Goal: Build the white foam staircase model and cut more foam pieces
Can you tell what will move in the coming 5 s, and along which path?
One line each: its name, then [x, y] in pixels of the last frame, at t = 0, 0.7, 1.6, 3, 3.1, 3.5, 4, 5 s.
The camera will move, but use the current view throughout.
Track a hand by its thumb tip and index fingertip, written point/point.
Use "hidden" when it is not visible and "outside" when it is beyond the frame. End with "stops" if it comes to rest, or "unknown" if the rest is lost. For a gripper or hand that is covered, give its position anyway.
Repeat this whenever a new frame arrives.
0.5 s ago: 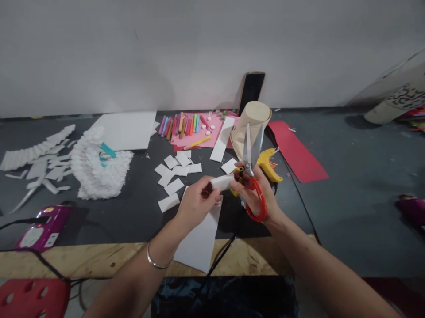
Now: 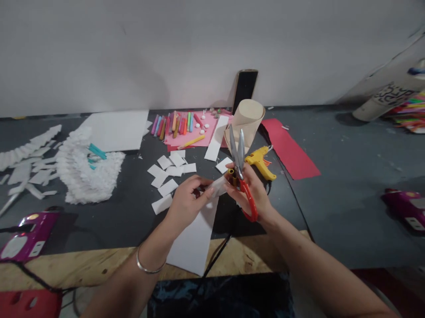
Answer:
red-handled scissors: [242, 178] [243, 178] [231, 194] [231, 195] [230, 195] [231, 193] [258, 162] [225, 146]
small white foam rectangle: [218, 186] [217, 185] [193, 166] [197, 171] [196, 171] [204, 175] [198, 171] [176, 161]
long white foam strip: [216, 138] [216, 138] [216, 138] [216, 138] [216, 138] [216, 138] [216, 138] [206, 135]
left hand: [214, 188]/[213, 187] [220, 192]/[216, 191] [193, 174]/[193, 176] [199, 176]/[196, 183] [199, 177]/[196, 183] [204, 179]/[201, 186] [202, 176]/[195, 180] [175, 164]/[179, 158]
right hand: [222, 186]/[228, 169] [222, 185]/[228, 168] [216, 205]/[222, 184] [216, 199]/[222, 192] [216, 200]/[222, 192] [217, 197]/[223, 192] [245, 165]/[246, 164] [212, 149]/[218, 144]

